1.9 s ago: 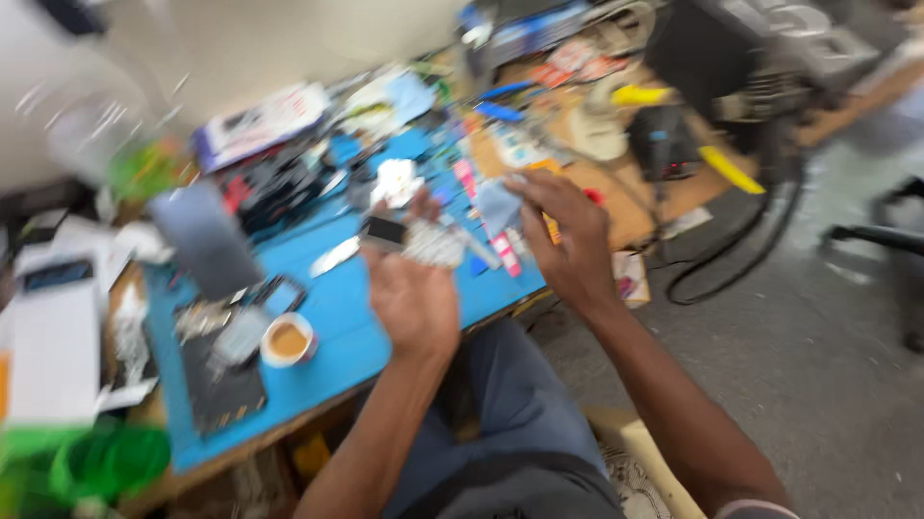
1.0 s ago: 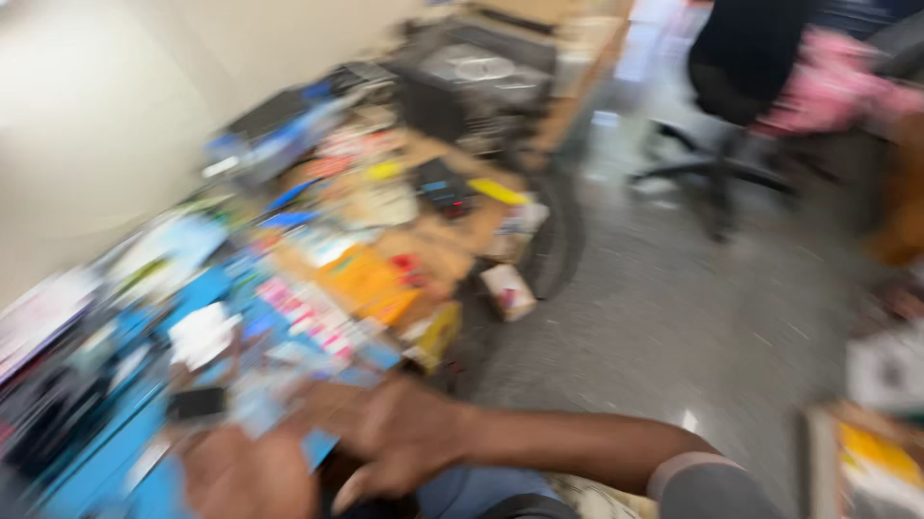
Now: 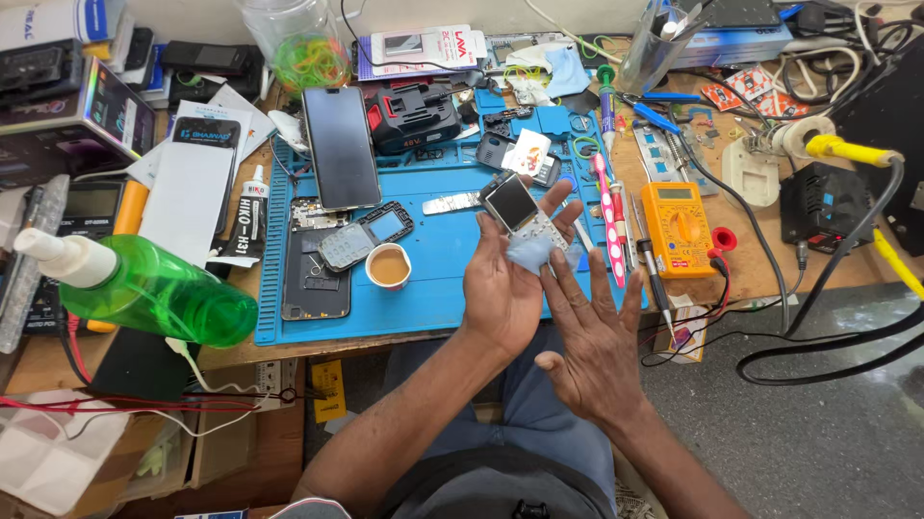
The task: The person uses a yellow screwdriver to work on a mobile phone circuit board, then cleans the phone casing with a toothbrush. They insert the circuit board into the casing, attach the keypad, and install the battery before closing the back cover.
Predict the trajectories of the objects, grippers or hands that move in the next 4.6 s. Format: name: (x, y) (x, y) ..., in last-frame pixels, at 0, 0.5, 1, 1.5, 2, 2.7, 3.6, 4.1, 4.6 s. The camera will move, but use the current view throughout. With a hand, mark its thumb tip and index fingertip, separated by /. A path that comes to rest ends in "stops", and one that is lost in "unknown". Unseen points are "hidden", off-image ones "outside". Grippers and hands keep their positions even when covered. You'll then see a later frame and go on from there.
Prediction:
phone circuit board with screen: (525, 223) (507, 227) (482, 205) (572, 217) (550, 252) (545, 260) (544, 257) (531, 273) (529, 271)
light blue cleaning cloth: (537, 254) (588, 234) (590, 188) stops
left hand: (472, 211)/(522, 177) (467, 211)/(507, 185) (451, 182)/(490, 164) (468, 235)/(478, 201) (480, 320)/(472, 292) (508, 321)/(501, 299) (504, 330)/(485, 298) stops
right hand: (531, 357)/(545, 270) (612, 263)/(613, 246) (594, 209)/(600, 173) (573, 237)/(595, 182) (549, 271)/(582, 208) (542, 274)/(581, 214) (541, 278)/(582, 207) (533, 287)/(563, 218) (533, 285)/(560, 215)

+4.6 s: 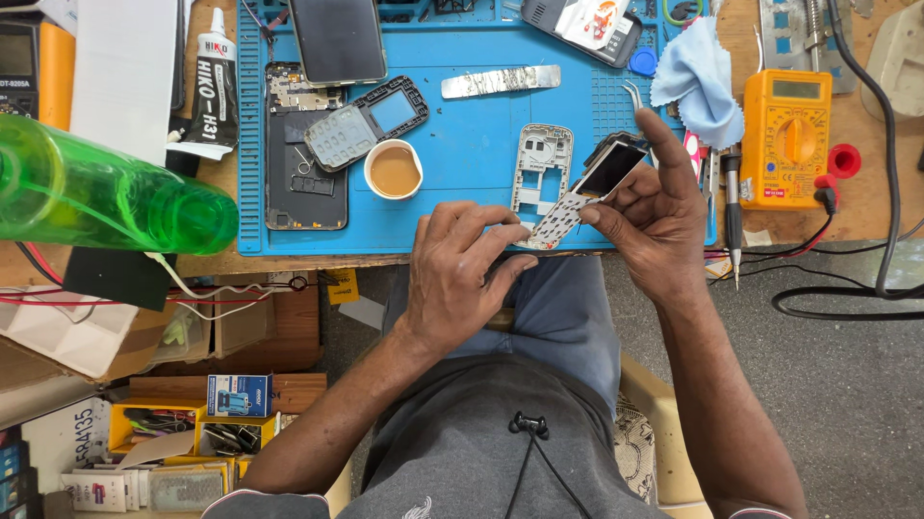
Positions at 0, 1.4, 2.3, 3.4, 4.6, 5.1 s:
phone circuit board with screen: (582, 195) (571, 200) (573, 190) (570, 188) (558, 184) (558, 180)
gray phone casing frame: (541, 183) (538, 179) (533, 181) (527, 181) stops
left hand: (531, 266)/(522, 234) (546, 264)/(533, 231) (530, 292)/(550, 253) (536, 292)/(552, 249) (535, 257)/(522, 222) (527, 287)/(546, 257)
right hand: (583, 213)/(646, 116) (575, 215)/(616, 113) (578, 208)/(621, 103) (573, 207)/(617, 97) (562, 209)/(584, 104) (566, 204)/(586, 103)

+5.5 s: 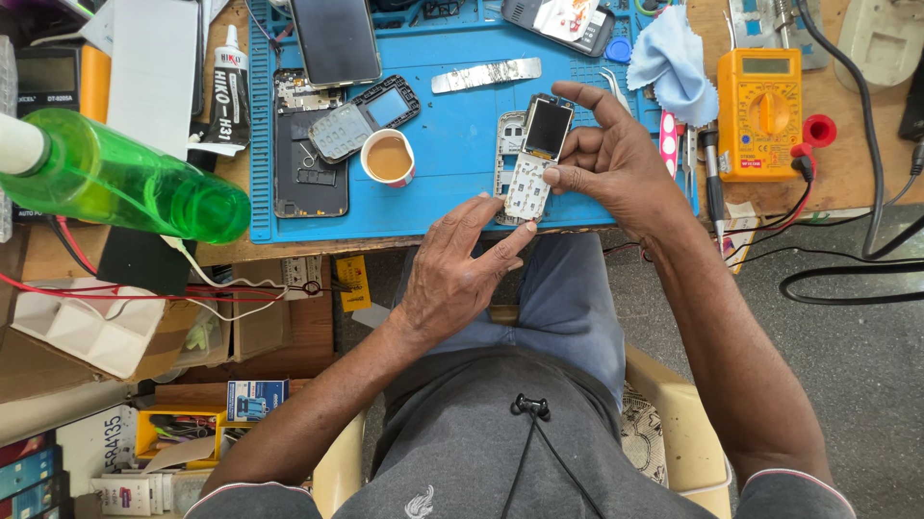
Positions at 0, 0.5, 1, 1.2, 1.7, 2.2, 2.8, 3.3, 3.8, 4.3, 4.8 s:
phone circuit board with screen: (537, 157) (537, 157) (528, 160) (524, 161) (524, 149) (526, 158) (551, 160) (544, 165) (519, 160) (587, 173) (579, 133)
gray phone casing frame: (508, 166) (506, 163) (502, 165) (503, 164) (519, 151) (526, 158) (551, 160) (544, 165) (519, 160) (587, 171) (579, 133)
left hand: (517, 264)/(535, 229) (520, 267)/(532, 224) (505, 255)/(509, 228) (502, 258)/(512, 228) (502, 259)/(514, 220) (513, 188)/(488, 115) (543, 192)/(540, 129) (530, 199)/(527, 135) (484, 160)/(482, 142) (569, 184)/(580, 174) (561, 171)/(571, 146)
right hand: (546, 177)/(557, 91) (544, 178)/(556, 91) (535, 181)/(541, 91) (533, 183)/(533, 90) (529, 188)/(530, 90) (534, 188)/(550, 93) (593, 195)/(582, 180) (570, 216)/(567, 188) (588, 234)/(586, 221) (604, 199)/(600, 179) (585, 193)/(584, 161)

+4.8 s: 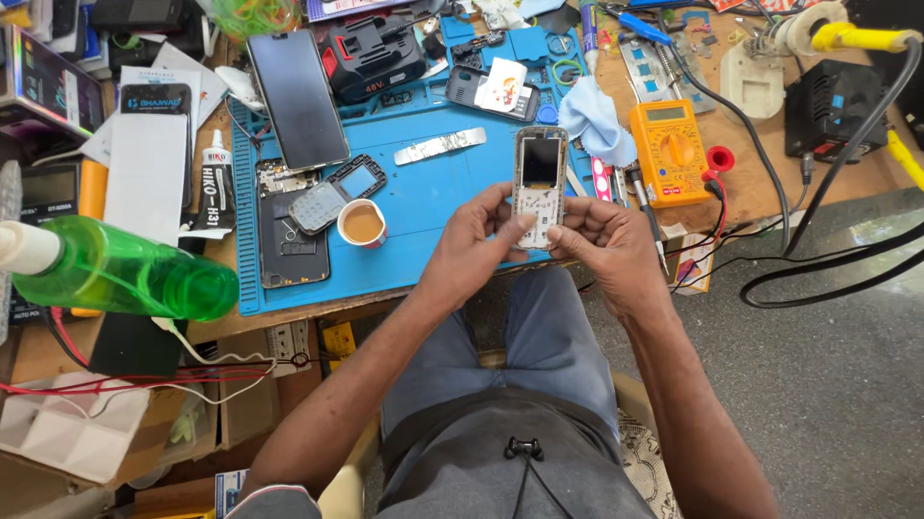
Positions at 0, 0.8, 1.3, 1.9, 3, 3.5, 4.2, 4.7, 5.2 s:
phone circuit board with screen: (539, 189) (539, 186) (542, 178) (529, 204) (521, 207) (514, 217) (513, 213) (501, 208) (501, 207)
gray phone casing frame: (539, 189) (539, 186) (542, 178) (529, 202) (521, 212) (514, 217) (513, 213) (501, 208) (501, 207)
left hand: (529, 220)/(534, 200) (531, 221)/(535, 211) (532, 222)/(535, 200) (522, 222)/(529, 214) (521, 191)/(521, 177) (507, 186)/(510, 176) (494, 194)/(504, 180) (480, 188)/(496, 185) (485, 191)/(494, 182)
right hand: (553, 237)/(548, 211) (548, 237)/(545, 202) (546, 234)/(543, 205) (548, 212)/(566, 154) (538, 206)/(541, 179) (528, 213)/(522, 192) (536, 203)/(536, 167) (518, 256)/(501, 222) (525, 186)/(525, 152)

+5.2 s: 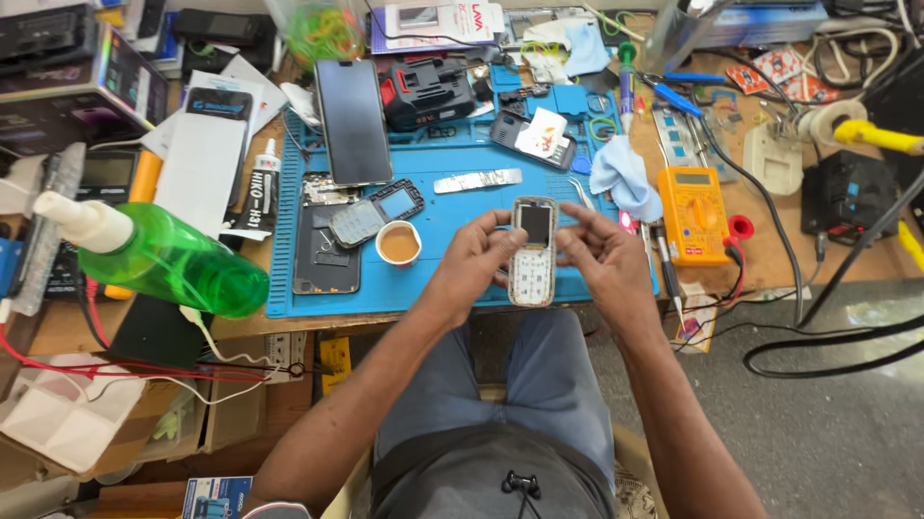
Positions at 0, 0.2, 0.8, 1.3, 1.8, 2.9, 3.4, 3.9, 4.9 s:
phone circuit board with screen: (533, 251) (533, 265) (509, 233) hidden hidden hidden hidden hidden hidden
gray phone casing frame: (533, 251) (533, 265) (512, 234) (486, 231) (501, 224) (489, 217) (499, 233) (505, 224) (505, 213)
curved metal tweezers: (582, 196) (582, 196) (582, 196) (582, 196) (582, 196) (582, 196) (582, 196) (581, 207) (520, 229)
white phone battery with red print: (543, 134) (543, 134) (543, 134) (539, 139) (517, 144) stops
left hand: (520, 234)/(528, 226) (530, 244)/(533, 233) (509, 255)/(499, 227) (460, 229)/(490, 215) (474, 217)/(506, 205) (466, 225)/(489, 204) (470, 221)/(487, 200) (496, 220)/(509, 208) (504, 221)/(506, 198)
right hand: (559, 234)/(561, 202) (553, 247)/(550, 227) (576, 169)/(576, 157) (554, 163)/(562, 143) (547, 170)/(541, 138) (479, 286)/(479, 254) (514, 260)/(528, 220) (584, 227)/(589, 207) (543, 252)/(538, 233)

